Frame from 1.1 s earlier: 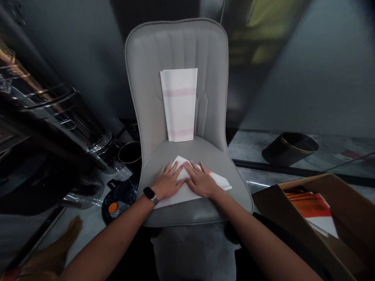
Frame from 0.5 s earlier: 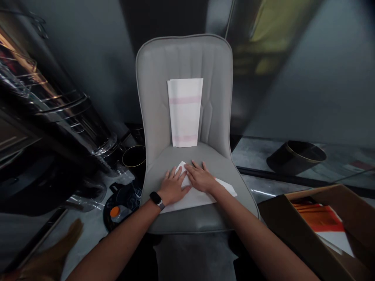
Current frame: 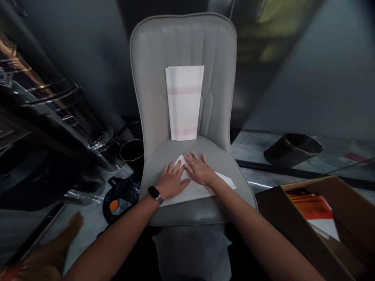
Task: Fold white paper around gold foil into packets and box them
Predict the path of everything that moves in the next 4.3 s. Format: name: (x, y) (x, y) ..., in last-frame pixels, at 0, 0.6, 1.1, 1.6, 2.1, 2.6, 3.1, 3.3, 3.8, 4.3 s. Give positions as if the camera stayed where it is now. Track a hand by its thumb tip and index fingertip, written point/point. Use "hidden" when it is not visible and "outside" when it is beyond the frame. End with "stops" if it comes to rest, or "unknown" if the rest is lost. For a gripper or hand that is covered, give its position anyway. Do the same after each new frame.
left hand: (189, 180)/(184, 166) (190, 181)/(182, 164) (192, 185)/(183, 165) (189, 180)/(184, 166) (187, 181)/(184, 166) (192, 189)/(184, 165) (186, 175)/(182, 161) (185, 177)/(182, 163) (188, 180)/(186, 164) (185, 179)/(187, 165)
right hand: (185, 167)/(183, 157) (194, 175)/(193, 162) (194, 174)/(194, 161) (194, 175)/(193, 162) (191, 177)/(186, 166) (189, 177)/(186, 165) (187, 175)/(185, 163) (187, 175)/(184, 162) (193, 173)/(187, 164) (191, 173)/(188, 163)

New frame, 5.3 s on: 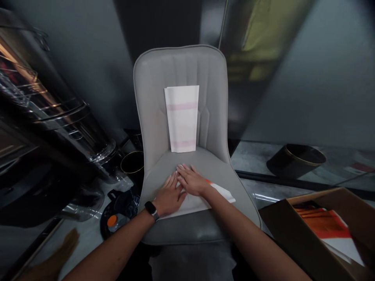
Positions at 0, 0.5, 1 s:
left hand: (187, 194)/(187, 181) (178, 202)/(176, 186) (174, 234)/(171, 204)

